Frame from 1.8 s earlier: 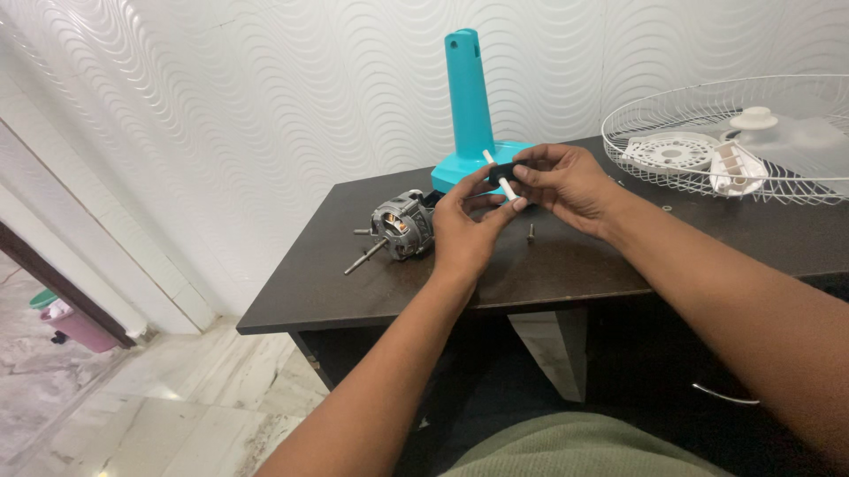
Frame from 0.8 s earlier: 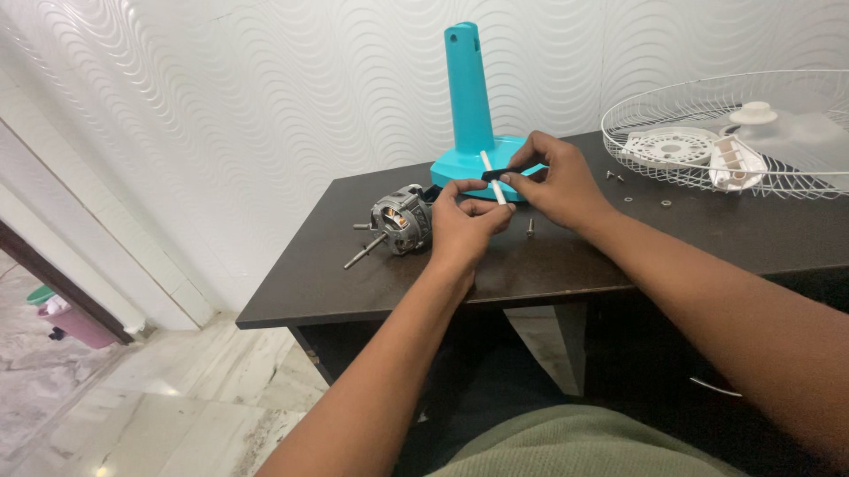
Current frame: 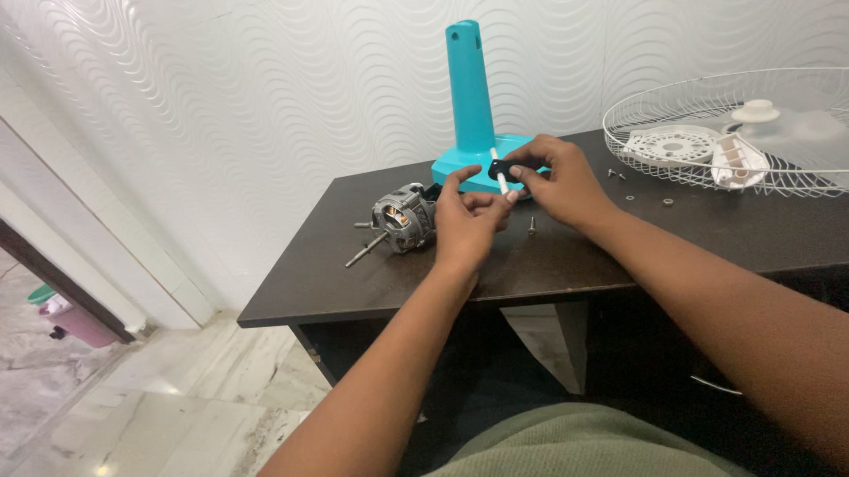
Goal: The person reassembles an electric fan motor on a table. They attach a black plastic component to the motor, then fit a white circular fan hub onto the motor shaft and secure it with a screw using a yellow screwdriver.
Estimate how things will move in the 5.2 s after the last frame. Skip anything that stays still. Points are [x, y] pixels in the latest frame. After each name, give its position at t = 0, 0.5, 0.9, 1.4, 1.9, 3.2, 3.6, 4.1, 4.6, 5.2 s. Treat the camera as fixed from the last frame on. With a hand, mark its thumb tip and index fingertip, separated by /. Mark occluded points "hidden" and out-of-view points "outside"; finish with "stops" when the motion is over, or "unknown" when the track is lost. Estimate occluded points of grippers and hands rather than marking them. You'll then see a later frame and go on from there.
black plastic gearbox cover with white pin: [501, 168] [494, 177] [500, 170] [501, 165] [505, 163] [483, 167] [449, 145] [443, 158] [444, 172] [458, 174]
metal fan motor: [405, 217] [405, 217] [415, 204] [414, 196] [419, 197] [389, 191] [396, 194] [401, 197] [413, 207] [424, 211]
left hand: [515, 194]/[482, 172] [506, 181]/[476, 174] [442, 233]/[396, 198] [415, 227]/[415, 174] [425, 207]/[426, 180] [398, 187]/[354, 159] [406, 191]/[360, 161] [414, 195]/[365, 162] [429, 207]/[383, 163] [440, 212]/[391, 161]
right hand: [513, 173]/[505, 163] [491, 190]/[485, 178] [497, 178]/[495, 175] [502, 166]/[496, 161] [509, 162]/[502, 156] [484, 163]/[480, 154] [450, 147]/[452, 138] [439, 163]/[450, 157] [456, 184]/[442, 179] [454, 175]/[467, 154]

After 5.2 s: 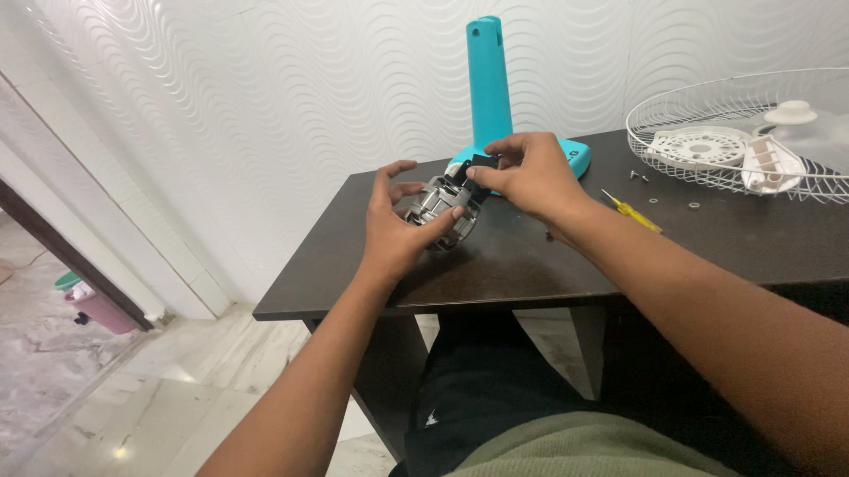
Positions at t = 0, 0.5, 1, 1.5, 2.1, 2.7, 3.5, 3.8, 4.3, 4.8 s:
black plastic gearbox cover with white pin: [479, 174] [482, 175] [477, 178] [482, 185] [487, 190] [488, 192] [495, 197] stops
left hand: [461, 212]/[411, 159] [454, 211]/[408, 164] [450, 206]/[405, 163] [455, 210]/[409, 166] [457, 211]/[410, 165] [457, 212]/[410, 166] [459, 216]/[412, 168] [461, 218]/[413, 167] [462, 221]/[430, 175] [459, 220]/[449, 184]
right hand: [475, 175]/[488, 154] [500, 164]/[496, 165] [495, 191]/[494, 200] [492, 204]/[497, 177] [497, 202]/[495, 188] [479, 230]/[480, 165] [503, 192]/[507, 181] [506, 193]/[507, 185] [505, 180]/[496, 170] [508, 180]/[496, 171]

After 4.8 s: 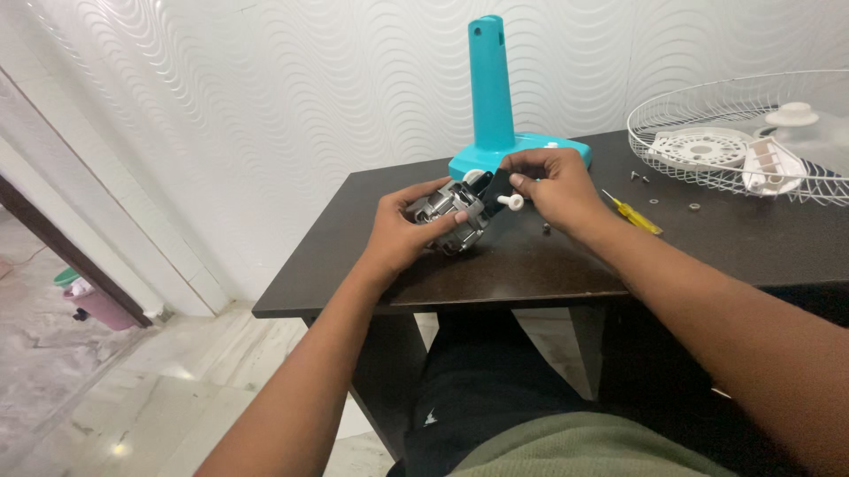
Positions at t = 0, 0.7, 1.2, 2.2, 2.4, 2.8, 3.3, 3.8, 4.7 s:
black plastic gearbox cover with white pin: [499, 193] [491, 199] [489, 196] [485, 198] [485, 196] [483, 194] [484, 197] [448, 150] [453, 149]
metal fan motor: [450, 216] [450, 216] [448, 216] [452, 218] [453, 219] [453, 217] [453, 224] [450, 197] [469, 198]
left hand: [462, 219]/[453, 183] [458, 218]/[454, 184] [462, 215]/[454, 185] [462, 183]/[450, 179] [462, 181]/[450, 178] [464, 180]/[451, 178] [468, 194]/[457, 169] [434, 155]/[444, 143] [442, 160]/[459, 151]
right hand: [511, 180]/[500, 170] [493, 184]/[489, 167] [493, 190]/[494, 177] [510, 201]/[487, 178] [515, 209]/[479, 178] [493, 209]/[482, 179] [495, 209]/[483, 183] [453, 138]/[459, 138] [475, 147]/[472, 146]

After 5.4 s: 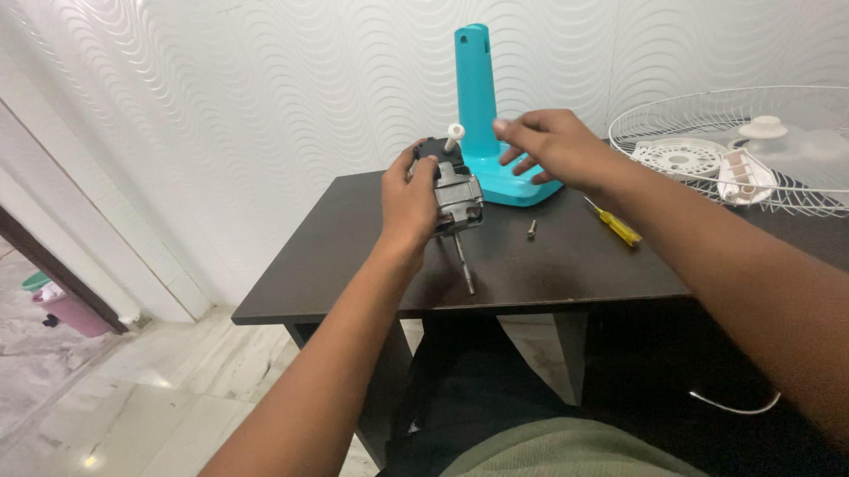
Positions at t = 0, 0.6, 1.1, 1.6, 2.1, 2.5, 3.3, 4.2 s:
black plastic gearbox cover with white pin: [442, 151] [468, 195] [478, 201] [468, 194] [460, 194] [453, 190] stops
metal fan motor: [452, 200] [438, 218] [443, 221] [438, 216] [430, 217] stops
white circular slotted fan hub: [681, 156] [681, 156] [681, 156] [681, 156] [675, 156] [677, 153] [681, 70] [526, 221]
left hand: [429, 160]/[432, 146] [455, 201]/[462, 169] [469, 205]/[477, 186] [461, 193]/[467, 188] [448, 190]/[454, 179] [431, 171]/[421, 182] [418, 266]/[394, 178] [406, 250]/[390, 193]
right hand: [500, 133]/[503, 145] [597, 204]/[598, 195] [587, 221]/[586, 207] [625, 157]/[627, 146] [671, 161]/[678, 150] [682, 176]/[688, 156] [708, 75]/[718, 67] [545, 189]/[532, 180]

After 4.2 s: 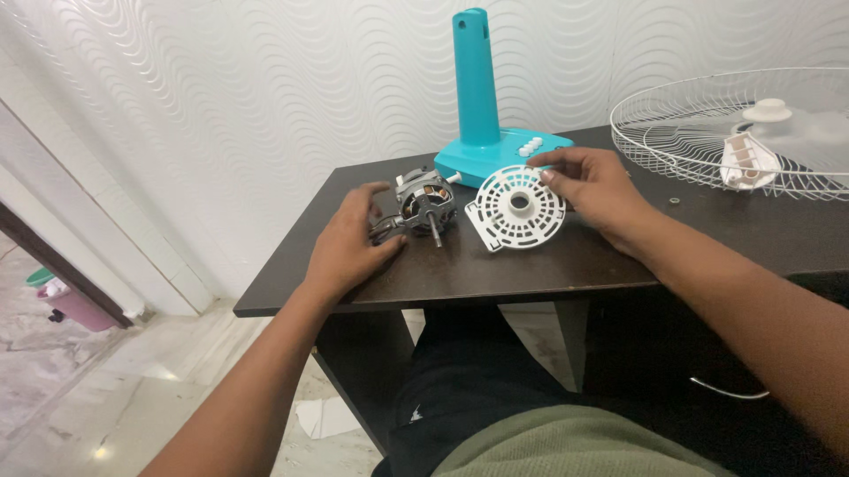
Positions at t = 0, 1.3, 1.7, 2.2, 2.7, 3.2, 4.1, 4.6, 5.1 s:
black plastic gearbox cover with white pin: [447, 179] hidden hidden hidden hidden hidden [364, 193] [367, 192] [386, 186]
metal fan motor: [424, 203] [433, 204] [425, 205] [417, 207] [418, 209] [406, 191] [398, 182] [388, 169] [395, 153]
white circular slotted fan hub: [519, 207] [524, 200] [517, 189] [516, 188] [514, 192] [511, 188] [427, 170] [404, 151] [394, 116]
left hand: [404, 240]/[386, 183] [410, 228]/[391, 225] [409, 221]/[394, 225] [397, 204]/[424, 173] [397, 229]/[418, 188] [415, 219]/[393, 171] [416, 215]/[387, 157] [416, 193]/[383, 151] [415, 145]/[392, 146]
right hand: [543, 175]/[531, 166] [519, 206]/[516, 172] [525, 191]/[519, 159] [525, 192]/[522, 159] [521, 193]/[517, 163] [526, 188]/[516, 169] [448, 184]/[443, 152] [425, 159]/[424, 93] [433, 170]/[468, 110]

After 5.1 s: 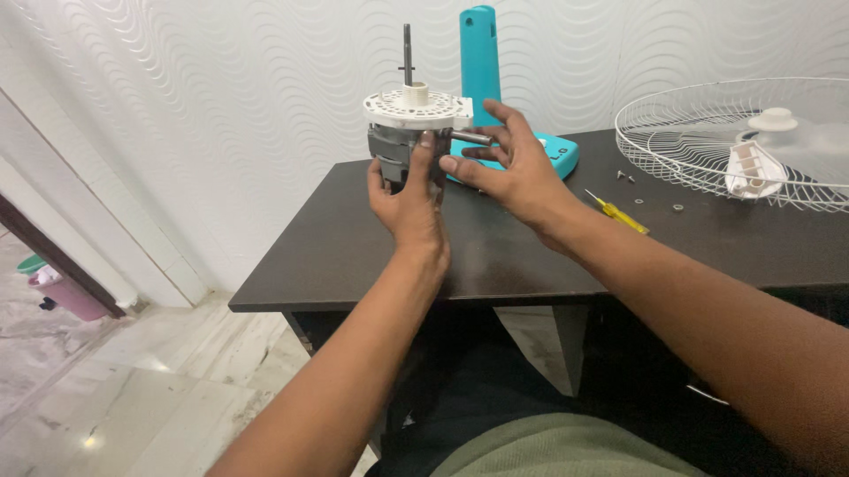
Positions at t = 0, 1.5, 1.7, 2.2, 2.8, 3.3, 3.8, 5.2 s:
black plastic gearbox cover with white pin: [395, 179] [461, 215] [462, 223] hidden hidden hidden hidden hidden
metal fan motor: [406, 146] [466, 184] [466, 194] [469, 195] [471, 197] [469, 198] [463, 193] [461, 192]
white circular slotted fan hub: [417, 105] [466, 149] [465, 156] [467, 164] [469, 167] [465, 170] [461, 168] [450, 164]
left hand: [428, 138]/[402, 139] [419, 150]/[395, 140] [481, 173]/[420, 123] [466, 204]/[443, 118] [469, 202]/[450, 129] [483, 219]/[443, 136] [477, 215]/[435, 134] [458, 203]/[424, 134]
right hand: [446, 164]/[482, 105] [480, 208]/[478, 163] [481, 215]/[474, 169] [485, 221]/[476, 170] [489, 218]/[477, 171] [489, 220]/[478, 171] [478, 224]/[477, 172] [479, 219]/[474, 178]

